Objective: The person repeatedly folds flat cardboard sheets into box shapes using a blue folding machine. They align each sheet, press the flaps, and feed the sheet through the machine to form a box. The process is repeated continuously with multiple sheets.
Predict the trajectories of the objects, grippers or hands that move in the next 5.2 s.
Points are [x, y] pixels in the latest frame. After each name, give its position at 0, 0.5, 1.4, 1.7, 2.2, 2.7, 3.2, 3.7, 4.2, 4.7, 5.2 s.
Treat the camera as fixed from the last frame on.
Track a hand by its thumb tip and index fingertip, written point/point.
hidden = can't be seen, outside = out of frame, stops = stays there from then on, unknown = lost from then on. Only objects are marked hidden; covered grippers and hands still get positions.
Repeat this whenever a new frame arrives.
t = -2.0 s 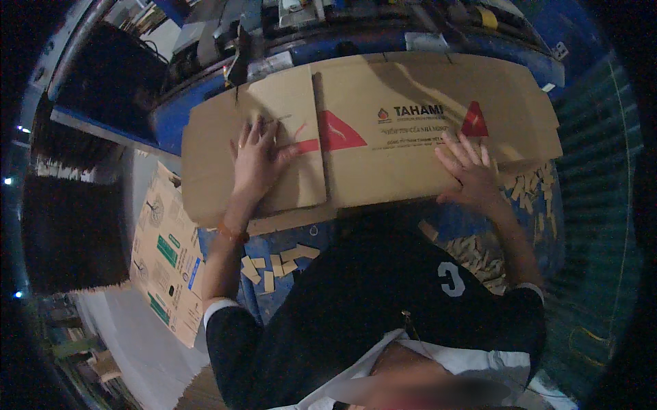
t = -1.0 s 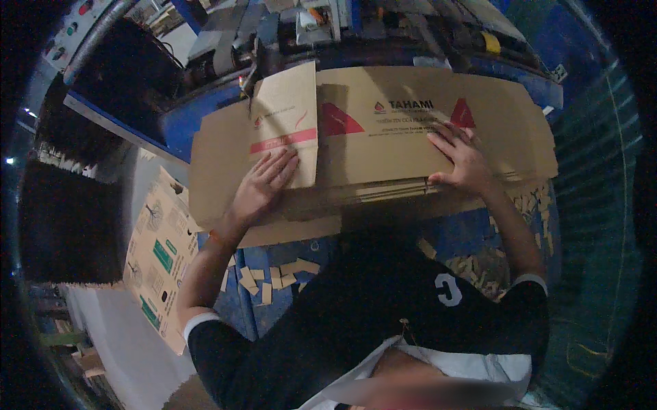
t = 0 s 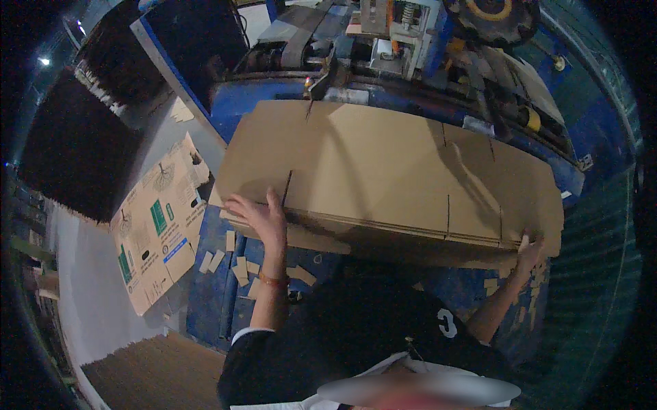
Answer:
TAHAMI printed cardboard sheet: [385, 172] [418, 177] [432, 183] [420, 198] [411, 195] [410, 193] [406, 192] [411, 186] [418, 118] hidden hidden
TAHAMI printed cardboard sheet: hidden hidden hidden hidden hidden hidden hidden hidden [406, 186] [420, 180] [424, 168]
left hand: [269, 190]/[232, 194] [255, 180]/[223, 176] [235, 165]/[232, 157] [305, 210]/[312, 193] [329, 230]/[352, 207] [325, 215]/[321, 167] [331, 189]/[327, 156] [334, 208]/[329, 162] [339, 117]/[351, 94] [239, 166]/[204, 167] [211, 157]/[204, 151]
right hand: [530, 232]/[541, 229] [533, 220]/[544, 220] [572, 220]/[582, 215] [447, 271]/[440, 258] [437, 263]/[433, 247] [509, 195]/[511, 196] [510, 196]/[508, 202] [482, 230]/[501, 210] [468, 170]/[477, 146] [513, 216]/[537, 215] [548, 226]/[558, 237]

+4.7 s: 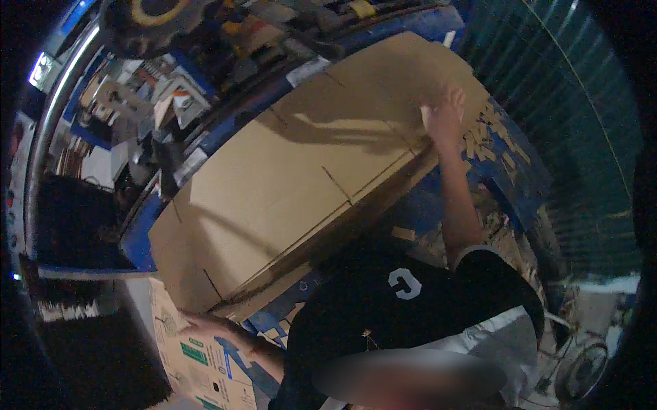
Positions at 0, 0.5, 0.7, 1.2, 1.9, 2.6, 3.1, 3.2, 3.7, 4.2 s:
TAHAMI printed cardboard sheet: [303, 164] [292, 156] [285, 162] [302, 189] [248, 118] hidden hidden hidden hidden hidden
TAHAMI printed cardboard sheet: hidden hidden hidden hidden [294, 180] [301, 169] [292, 157] [294, 169] [301, 192] [267, 141]
left hand: [177, 298]/[165, 314] [159, 307]/[154, 304] [166, 297]/[164, 290] [256, 284]/[256, 259] [197, 179]/[193, 154] [199, 289]/[183, 315] [164, 286]/[161, 286] [168, 295]/[166, 288] [260, 280]/[262, 255] [213, 220]/[201, 193]
right hand: [415, 104]/[437, 81] [457, 79]/[476, 78] [455, 61]/[463, 55] [370, 215]/[359, 208] [295, 125]/[283, 115] [437, 108]/[455, 96] [453, 72]/[465, 61] [462, 70]/[473, 56] [381, 218]/[361, 215] [337, 148]/[316, 142]

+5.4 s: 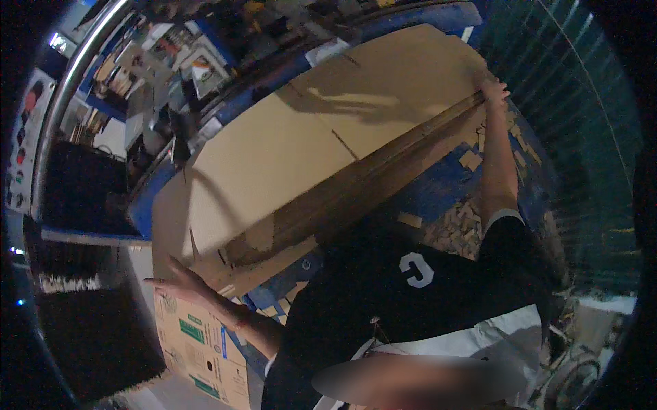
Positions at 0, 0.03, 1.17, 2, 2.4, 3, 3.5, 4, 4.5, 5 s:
TAHAMI printed cardboard sheet: [308, 133] [305, 134] [310, 161] [295, 160] [304, 154] [290, 133] [280, 119] [243, 57] hidden hidden
TAHAMI printed cardboard sheet: hidden hidden hidden hidden hidden [324, 186] [324, 186] [324, 186] [313, 138] [316, 152]
left hand: [170, 255]/[148, 282] [160, 255]/[140, 282] [273, 244]/[272, 217] [207, 192]/[212, 195] [212, 193]/[213, 199] [230, 203]/[222, 176] [216, 197]/[207, 169] [183, 206]/[157, 217] [174, 260]/[159, 286] [182, 270]/[176, 264]
right hand: [475, 75]/[496, 76] [476, 73]/[497, 74] [359, 203]/[341, 192] [254, 167]/[262, 172] [273, 179]/[285, 169] [390, 140]/[380, 111] [383, 126]/[366, 103] [368, 83]/[370, 62] [440, 89]/[457, 77] [471, 88]/[481, 67]

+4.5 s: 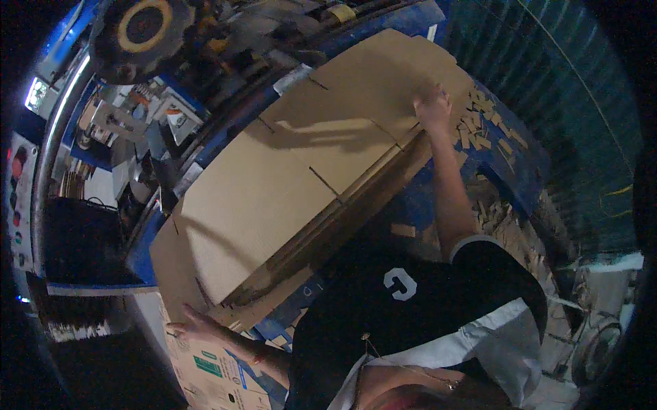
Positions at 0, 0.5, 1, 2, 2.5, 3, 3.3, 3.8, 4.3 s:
TAHAMI printed cardboard sheet: [293, 169] [295, 187] [298, 194] [223, 100] hidden hidden hidden hidden hidden
TAHAMI printed cardboard sheet: hidden hidden hidden [292, 173] [291, 172] [294, 190] [303, 194] [273, 167] [228, 104]
left hand: [179, 304]/[169, 329] [187, 313]/[181, 307] [268, 282]/[269, 254] [176, 289]/[161, 315] [163, 312]/[158, 329] [176, 324]/[169, 321] [252, 300]/[244, 278] [229, 259]/[226, 230] [183, 195]/[158, 183]
right hand: [412, 97]/[427, 81] [440, 94]/[448, 69] [380, 212]/[363, 208] [334, 118]/[334, 98] [425, 95]/[447, 78] [441, 103]/[452, 77] [378, 220]/[361, 217] [339, 180]/[321, 174] [263, 109]/[256, 98]

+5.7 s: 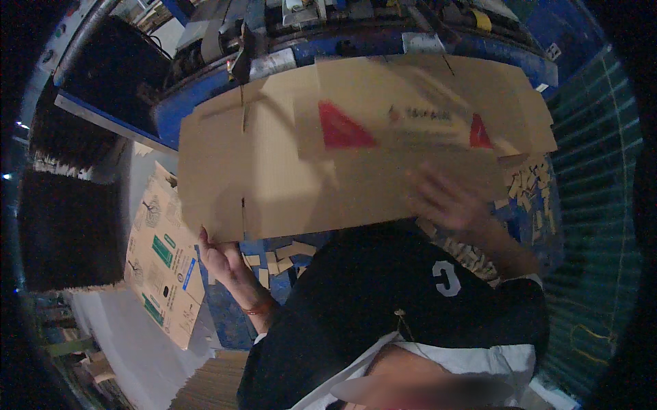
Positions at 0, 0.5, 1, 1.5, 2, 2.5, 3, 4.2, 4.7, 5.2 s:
TAHAMI printed cardboard sheet: [359, 152] [370, 146] [382, 127] [376, 120] [376, 117] [356, 79] [345, 15] hidden hidden hidden
TAHAMI printed cardboard sheet: hidden hidden hidden hidden hidden [365, 150] [365, 150] [376, 101] [382, 141] [375, 136]
left hand: [198, 226]/[199, 214] [298, 209]/[310, 185] [330, 179]/[333, 154] [277, 106]/[276, 113] [285, 113]/[270, 103] [273, 125]/[279, 92] [250, 86]/[217, 78] [180, 160]/[175, 152] [279, 201]/[290, 166] [306, 201]/[322, 173]
right hand: [433, 208]/[417, 192] [403, 204]/[389, 188] [354, 109]/[355, 116] [340, 103]/[340, 111] [409, 155]/[415, 111] [439, 124]/[439, 100] [443, 74]/[450, 51] [547, 102]/[553, 102] [434, 204]/[424, 191] [430, 195]/[416, 180]

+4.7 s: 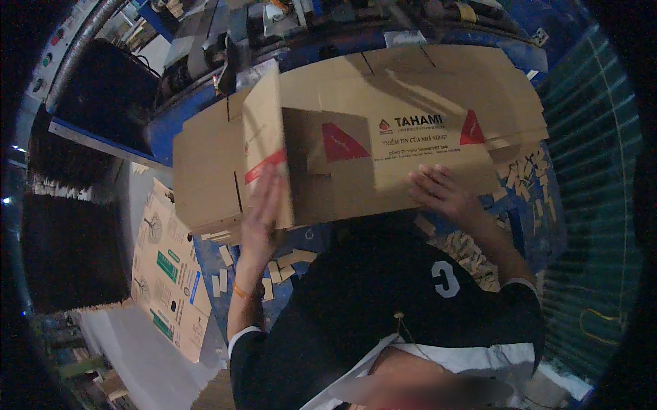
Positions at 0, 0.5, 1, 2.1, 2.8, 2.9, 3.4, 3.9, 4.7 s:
TAHAMI printed cardboard sheet: [370, 143] [363, 139] [365, 137] [341, 75] hidden hidden hidden hidden hidden
TAHAMI printed cardboard sheet: hidden hidden hidden [358, 148] [367, 113] [365, 115] [368, 125] [366, 144] [333, 42]
left hand: [273, 211]/[280, 177] [300, 209]/[313, 180] [281, 182]/[248, 143] [253, 122]/[255, 94] [184, 196]/[167, 216] [184, 196]/[164, 215] [188, 200]/[182, 192] [290, 203]/[311, 177] [260, 70]/[254, 39]
right hand: [429, 202]/[417, 189] [424, 193]/[408, 179] [472, 100]/[473, 107] [423, 105]/[420, 76] [496, 123]/[525, 123] [492, 127]/[519, 123] [532, 119]/[545, 109] [431, 197]/[420, 189] [367, 66]/[365, 50]

